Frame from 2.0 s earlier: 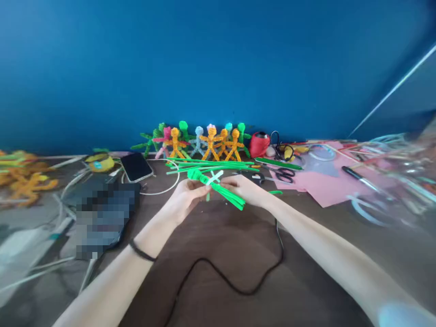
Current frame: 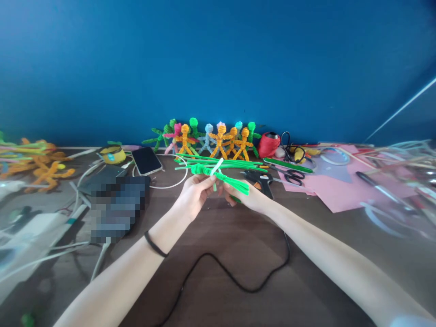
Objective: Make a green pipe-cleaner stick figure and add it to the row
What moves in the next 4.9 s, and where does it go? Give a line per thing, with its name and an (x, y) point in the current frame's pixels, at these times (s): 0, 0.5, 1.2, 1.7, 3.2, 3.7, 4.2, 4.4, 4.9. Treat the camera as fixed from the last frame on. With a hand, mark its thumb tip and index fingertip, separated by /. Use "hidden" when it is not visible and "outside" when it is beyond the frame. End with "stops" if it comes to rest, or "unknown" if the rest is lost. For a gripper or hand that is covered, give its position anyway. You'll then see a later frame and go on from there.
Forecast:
green pipe-cleaner stick figure: (218, 175) (216, 174) (216, 178) (225, 176) (221, 178) (228, 179) (222, 175) stops
left hand: (219, 177)/(217, 178) (216, 176)/(213, 177) (216, 180)/(214, 186) (226, 178)/(224, 179) (222, 183)/(221, 185) (229, 181)/(227, 180) (224, 177)/(221, 182) (221, 176)/(218, 180) (222, 181)/(220, 186)
right hand: (223, 185)/(221, 197) (218, 193)/(220, 202) (229, 182)/(230, 190) (231, 179)/(235, 191) (231, 179)/(235, 191) (233, 179)/(239, 188) (222, 183)/(221, 195) (219, 189)/(220, 203) (231, 185)/(233, 196)

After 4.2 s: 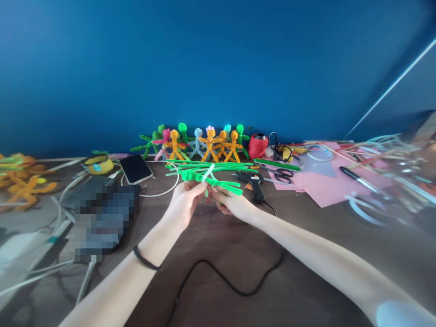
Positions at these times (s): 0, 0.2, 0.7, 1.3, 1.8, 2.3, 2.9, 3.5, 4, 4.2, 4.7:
left hand: (211, 183)/(209, 189) (208, 182)/(206, 187) (210, 187)/(208, 192) (217, 187)/(215, 188) (214, 184)/(211, 185) (210, 187)/(208, 196) (214, 191)/(210, 196) (218, 187)/(216, 189) (210, 184)/(208, 189) (210, 189)/(207, 200) (212, 189)/(208, 196)
right hand: (211, 188)/(210, 201) (208, 195)/(209, 209) (219, 190)/(222, 201) (219, 185)/(219, 201) (213, 189)/(214, 205) (213, 196)/(216, 209) (222, 185)/(224, 194) (219, 189)/(214, 203) (207, 206)/(211, 211) (212, 199)/(215, 209) (220, 183)/(218, 189)

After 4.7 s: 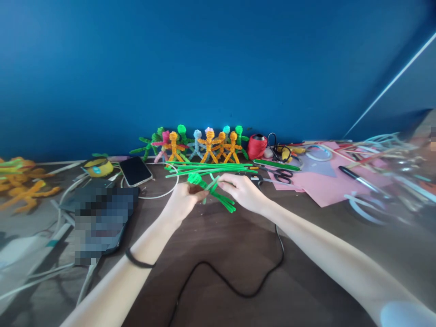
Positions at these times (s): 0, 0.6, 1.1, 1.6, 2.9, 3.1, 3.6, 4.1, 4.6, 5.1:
green pipe-cleaner stick figure: (209, 189) (214, 186) (209, 185) (213, 185) (211, 194) (215, 198) (222, 197) (211, 187) (209, 191) (216, 199)
left hand: (210, 191)/(207, 197) (216, 190)/(213, 189) (212, 188)/(209, 190) (203, 180)/(206, 182) (211, 198)/(208, 193) (213, 202)/(208, 194) (219, 201)/(207, 194) (208, 188)/(196, 184) (206, 193)/(200, 190) (212, 202)/(207, 196)
right hand: (218, 185)/(216, 190) (212, 192)/(214, 202) (209, 205)/(208, 211) (216, 197)/(210, 198) (218, 193)/(214, 197) (220, 192)/(218, 192) (218, 197)/(217, 202) (214, 202)/(212, 209) (218, 195)/(219, 201) (220, 191)/(217, 193)

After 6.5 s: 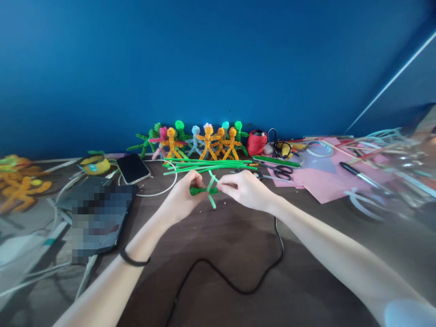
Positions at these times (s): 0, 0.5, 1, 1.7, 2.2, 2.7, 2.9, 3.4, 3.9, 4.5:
green pipe-cleaner stick figure: (210, 190) (222, 199) (216, 182) (209, 183) (209, 191) (205, 190) (207, 191) (206, 191) (207, 187) (207, 185)
left hand: (207, 193)/(199, 188) (214, 201)/(204, 193) (209, 184)/(192, 182) (203, 188)/(191, 188) (210, 195)/(195, 190) (205, 190)/(201, 186) (205, 192)/(202, 188) (203, 190)/(204, 186) (206, 187)/(200, 183) (207, 188)/(202, 185)
right hand: (219, 188)/(218, 194) (222, 193)/(221, 195) (216, 185)/(217, 192) (215, 188)/(218, 196) (214, 190)/(220, 190) (218, 190)/(212, 184) (217, 189)/(213, 186) (219, 189)/(215, 191) stops

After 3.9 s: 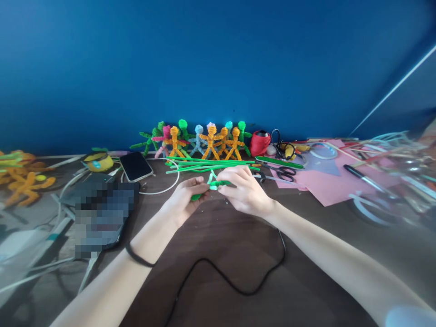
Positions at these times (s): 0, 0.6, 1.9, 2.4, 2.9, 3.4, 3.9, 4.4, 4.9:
green pipe-cleaner stick figure: (211, 186) (212, 184) (220, 194) (215, 193) (211, 190) (213, 191) (212, 192) (213, 190) (215, 179)
left hand: (210, 186)/(204, 182) (211, 187)/(206, 185) (214, 196)/(212, 196) (219, 196)/(215, 194) (214, 188)/(211, 197) (217, 193)/(207, 200) (214, 195)/(205, 198) (216, 194)/(211, 195) (215, 189)/(214, 185)
right hand: (224, 190)/(220, 194) (222, 188)/(220, 192) (225, 199)/(224, 197) (218, 196)/(222, 198) (217, 194)/(214, 187) (219, 196)/(217, 195) (218, 193)/(214, 195) (218, 194)/(215, 198) (214, 188)/(216, 185)

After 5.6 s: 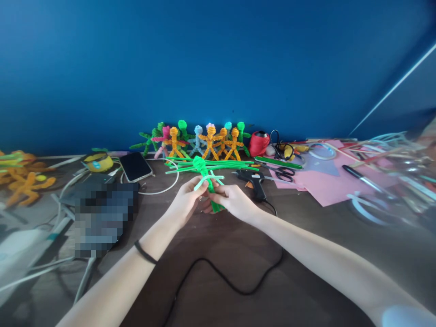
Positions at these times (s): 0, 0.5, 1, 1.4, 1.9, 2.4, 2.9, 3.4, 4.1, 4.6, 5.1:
green pipe-cleaner stick figure: (208, 182) (203, 183) (216, 189) (219, 186) (217, 186) (200, 184) (202, 184) (201, 185) (198, 187) stops
green pipe cleaner: hidden hidden hidden hidden hidden hidden (215, 161) (216, 157) (227, 141) (220, 159) (226, 178)
left hand: (212, 182)/(216, 183) (210, 183)/(209, 182) (222, 190)/(220, 201) (218, 192)/(223, 199) (219, 191)/(220, 198) (206, 183)/(209, 187) (208, 184)/(208, 187) (207, 184)/(208, 187) (205, 185)/(205, 187) (201, 181)/(207, 182) (198, 183)/(203, 181)
right hand: (206, 197)/(202, 198) (213, 185)/(215, 188) (215, 183)/(220, 187) (214, 185)/(221, 189) (215, 183)/(220, 190) (225, 160)/(223, 160) (215, 160)/(211, 164) (218, 157)/(215, 157) (233, 150)/(224, 148) (241, 158)/(238, 161) (246, 166)/(248, 171)

